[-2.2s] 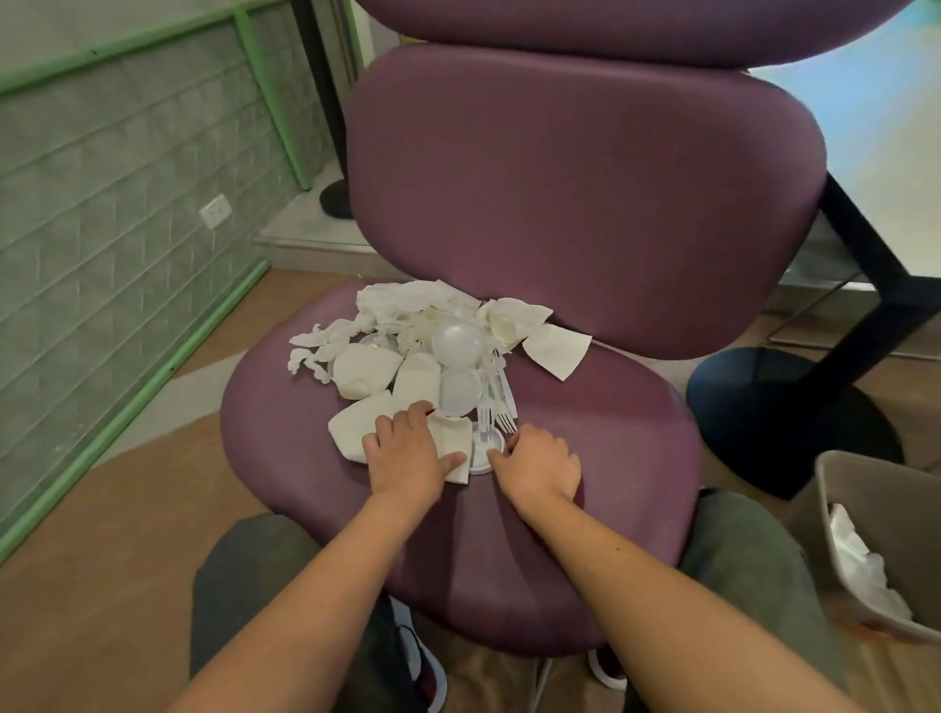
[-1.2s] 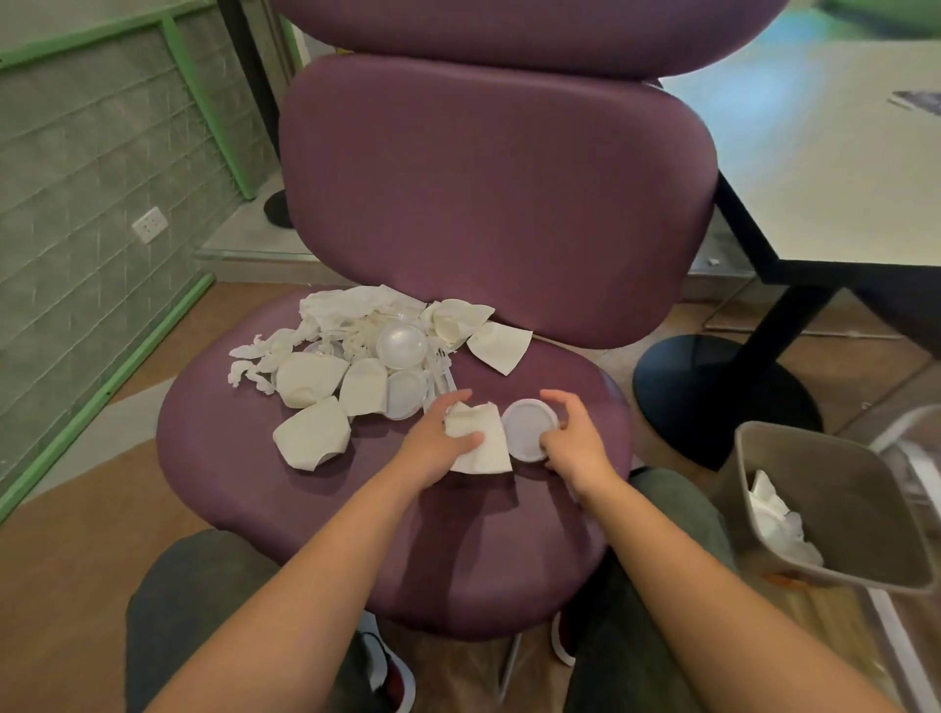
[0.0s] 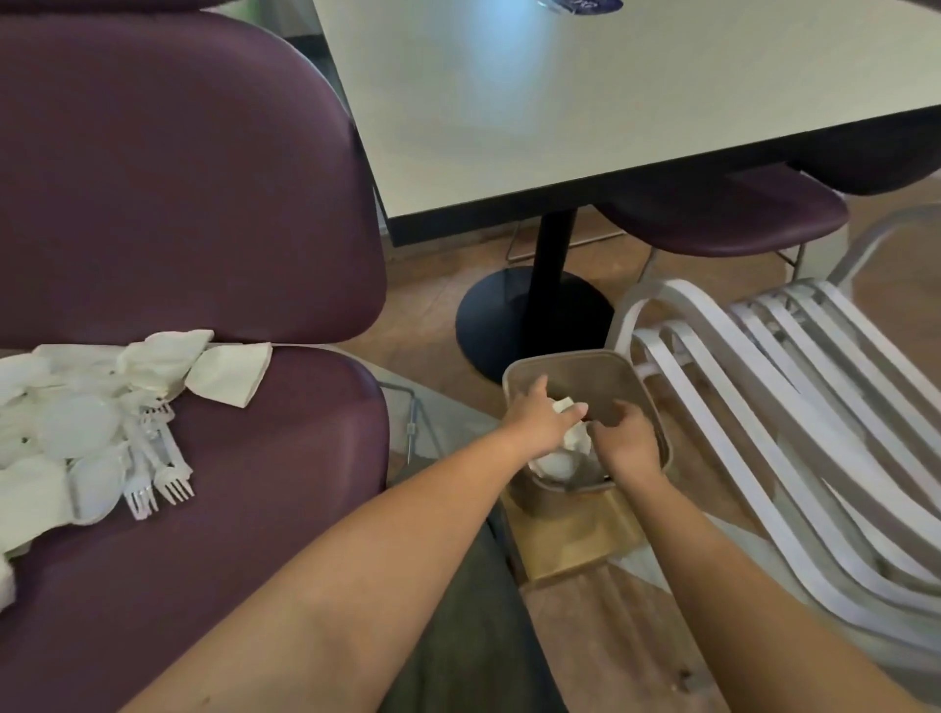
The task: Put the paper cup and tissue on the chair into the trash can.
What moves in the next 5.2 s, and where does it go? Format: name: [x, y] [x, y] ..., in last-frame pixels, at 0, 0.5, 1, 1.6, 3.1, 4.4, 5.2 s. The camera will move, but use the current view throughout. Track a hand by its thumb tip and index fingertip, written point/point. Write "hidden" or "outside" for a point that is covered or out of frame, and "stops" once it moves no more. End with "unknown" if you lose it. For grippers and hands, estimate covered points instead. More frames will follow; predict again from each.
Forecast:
round plastic lid: [96, 485] [96, 485] [96, 485] [101, 477] [333, 398] hidden hidden
white plastic fork: [137, 482] [137, 482] [134, 481] [132, 479] [363, 383] hidden hidden
white plastic fork: hidden hidden hidden hidden [105, 484] [105, 484] [113, 456]
left hand: [584, 403]/[542, 374] [444, 359]/[447, 365] [190, 424]/[198, 424] [117, 485]/[88, 483] [333, 413]/[318, 354] [348, 367]/[356, 358] [134, 485]/[113, 491]
right hand: [591, 421]/[614, 402] [474, 377]/[476, 358] [260, 431]/[248, 422] [138, 484]/[142, 463] [371, 452]/[357, 404] [387, 389]/[392, 375] [160, 457]/[209, 447]

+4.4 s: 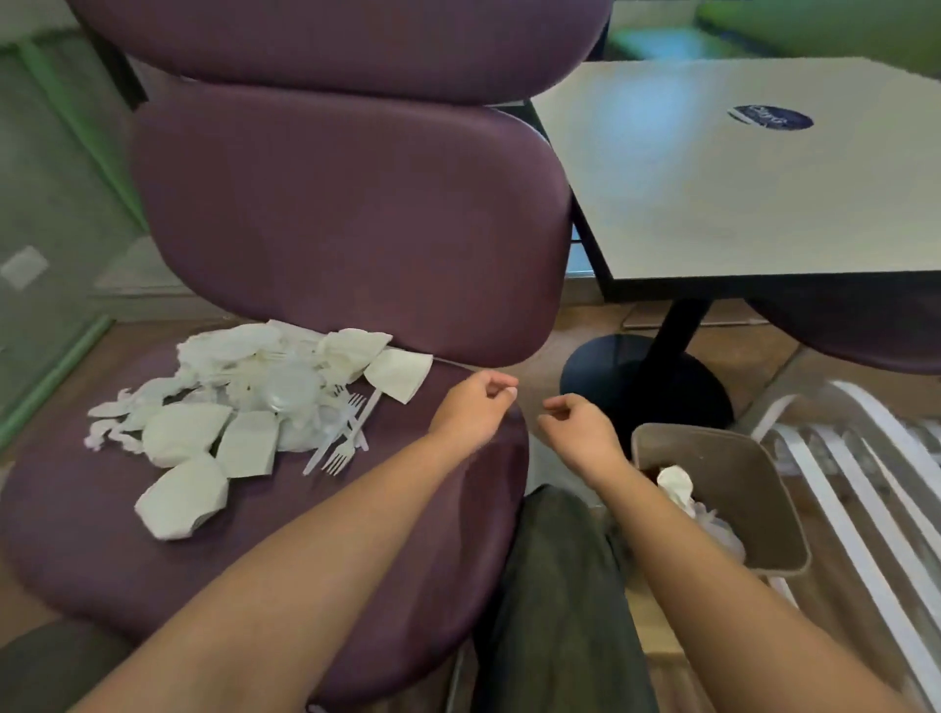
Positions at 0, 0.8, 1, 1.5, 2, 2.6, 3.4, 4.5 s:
white plastic fork: [332, 435] [320, 416] [322, 422] [343, 413] [547, 417] [709, 482] hidden hidden
cream plastic fork: [353, 434] [340, 432] [348, 432] [387, 423] [592, 422] [720, 490] hidden hidden
left hand: [513, 389]/[518, 384] [317, 444]/[300, 445] [313, 449]/[305, 440] [358, 452]/[356, 407] [550, 424]/[549, 393] [719, 493]/[689, 450] [496, 403]/[505, 396] [288, 406]/[266, 361]
right hand: [541, 416]/[542, 406] [339, 427]/[370, 430] [342, 429]/[373, 428] [396, 433]/[401, 449] [592, 426]/[593, 423] [722, 493]/[734, 493] [553, 414]/[545, 408] [318, 417]/[314, 405]

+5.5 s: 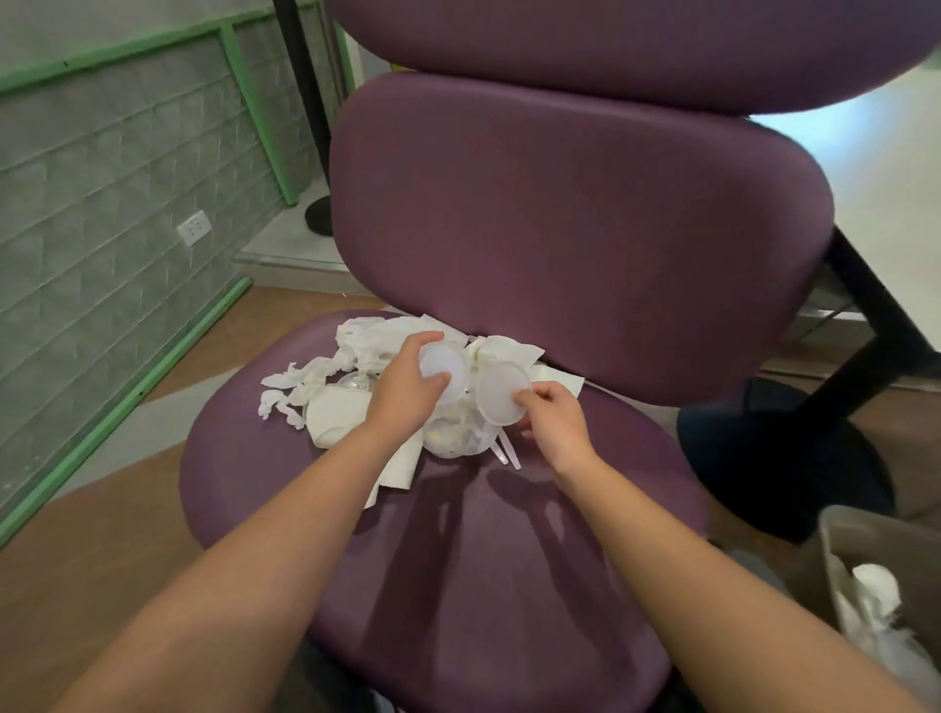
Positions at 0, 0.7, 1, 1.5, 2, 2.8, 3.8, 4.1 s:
round translucent plastic lid: [443, 372] [833, 524] [915, 600] hidden hidden hidden hidden hidden
round translucent plastic lid: [503, 393] [900, 557] outside hidden hidden hidden hidden hidden
left hand: [444, 375]/[439, 334] [829, 525]/[837, 480] [913, 601]/[918, 563] [934, 572]/[903, 547] [685, 452]/[688, 446] [429, 396]/[439, 387] [454, 348]/[462, 346] [431, 354]/[449, 361]
right hand: [517, 394]/[518, 395] [923, 579]/outside outside outside [745, 491]/[734, 476] [475, 423]/[460, 385] [464, 360]/[465, 361] [486, 405]/[484, 402]

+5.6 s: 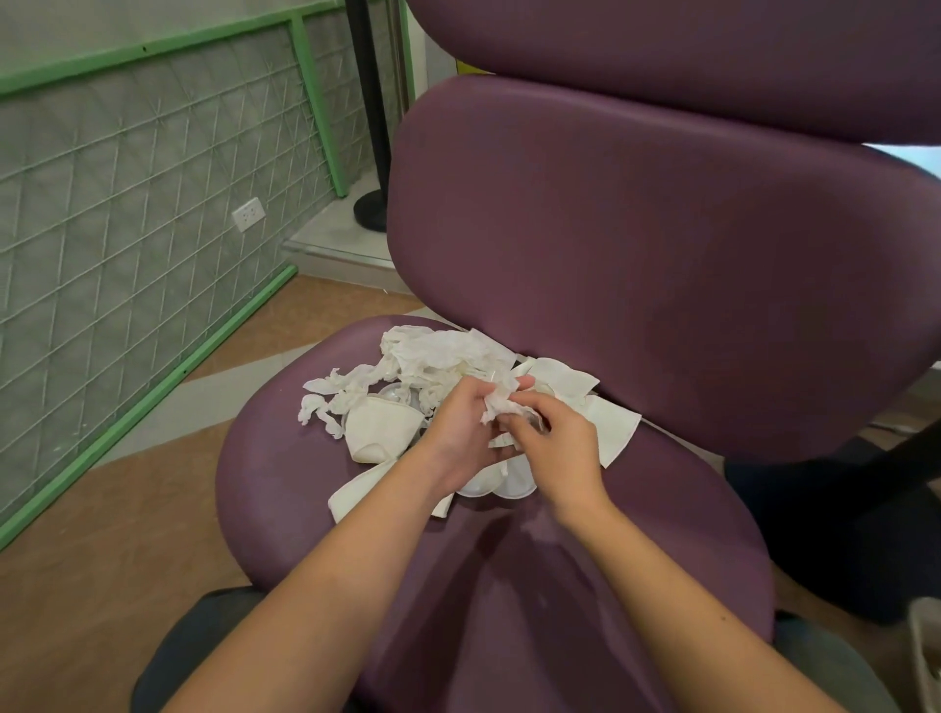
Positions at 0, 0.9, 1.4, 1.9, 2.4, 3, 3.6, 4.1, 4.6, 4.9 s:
crumpled white tissues: [448, 351] [448, 351] [448, 351] [448, 351] [448, 351] [423, 351] [468, 353] [563, 406] [673, 452] [827, 525]
left hand: [493, 389]/[534, 389] [472, 384]/[486, 381] [483, 380]/[495, 376] [485, 364]/[502, 374] [431, 362]/[443, 359] [391, 340]/[410, 339] [446, 326]/[476, 334] [533, 347]/[576, 373] [685, 463]/[700, 446] [856, 553]/[872, 558]
right hand: [504, 416]/[502, 397] [525, 412]/[508, 396] [520, 397]/[510, 385] [479, 410]/[479, 392] [458, 384]/[452, 383] [440, 354]/[440, 343] [451, 371]/[462, 351] [577, 395]/[567, 387] [701, 470]/[699, 443] [876, 539]/[840, 511]

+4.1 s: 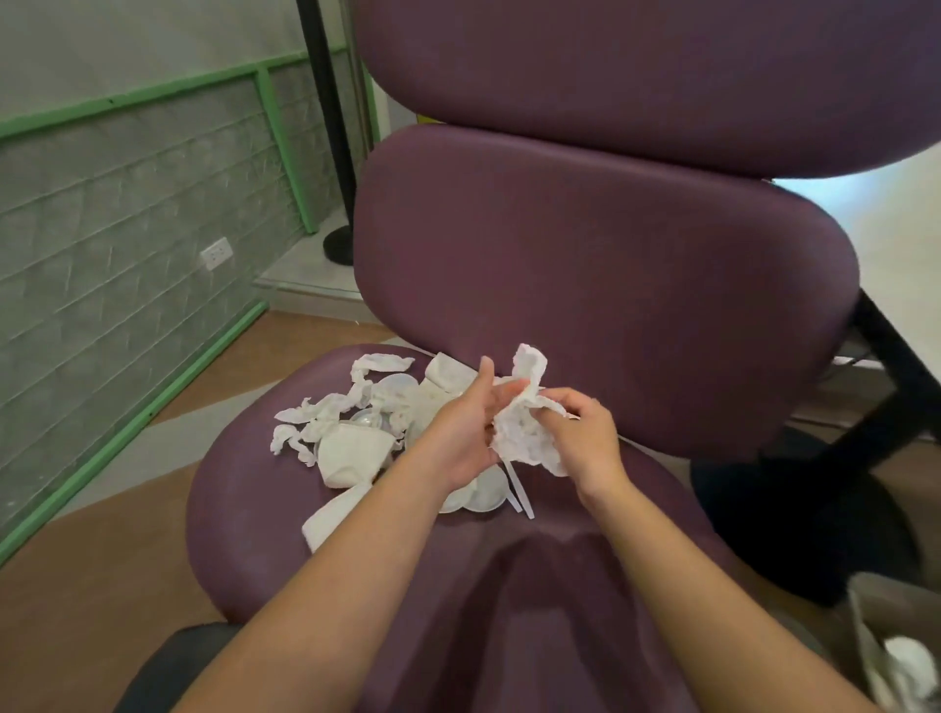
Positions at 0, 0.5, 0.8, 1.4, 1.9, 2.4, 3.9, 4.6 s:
crumpled white tissues: [526, 419] [632, 457] [775, 514] outside [921, 665] [910, 678] stops
white plastic fork: [473, 456] [473, 456] [473, 456] [473, 456] [473, 456] [473, 456] [478, 438] [816, 556]
white plastic fork: [519, 490] [519, 490] [519, 490] [519, 490] [519, 490] [519, 490] [550, 478] [905, 601]
left hand: [493, 365]/[534, 387] [633, 462]/[646, 445] [785, 531]/[801, 536] outside/[886, 621] [900, 689]/[877, 626] [728, 526]/[743, 510] [464, 460]/[456, 453] [823, 563]/[813, 537]
right hand: [537, 407]/[527, 401] [648, 467]/[645, 443] [801, 518]/[770, 495] outside outside [764, 543]/[749, 522] [565, 522]/[549, 502] [861, 614]/[876, 596]

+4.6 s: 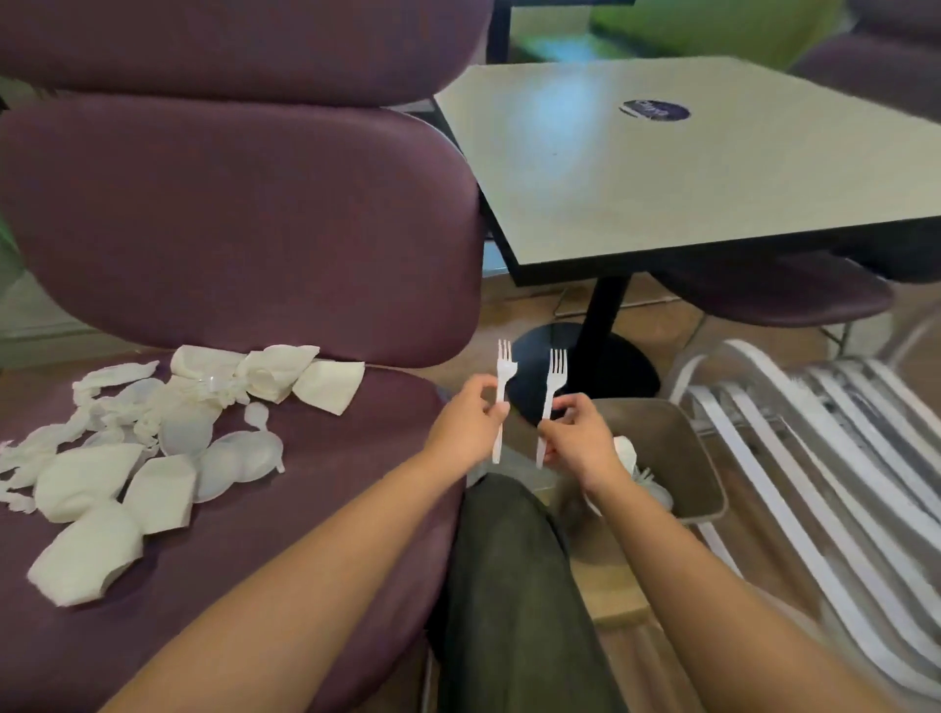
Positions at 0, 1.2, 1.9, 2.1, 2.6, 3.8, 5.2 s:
round clear plastic lid: [213, 470] [213, 470] [213, 470] [221, 465] [232, 463] [628, 457] hidden
round clear plastic lid: [253, 454] [253, 454] [253, 454] [253, 454] [280, 443] [667, 451] hidden
left hand: [504, 399]/[500, 385] [469, 386]/[476, 379] [227, 475]/[223, 426] [215, 475]/[224, 425] [238, 459]/[228, 425] [630, 455]/[621, 427] [253, 457]/[248, 434]
right hand: [540, 426]/[548, 409] [524, 408]/[522, 397] [301, 450]/[297, 446] [274, 457]/[279, 443] [293, 441]/[294, 445] [671, 445]/[679, 436] [318, 445]/[301, 436]

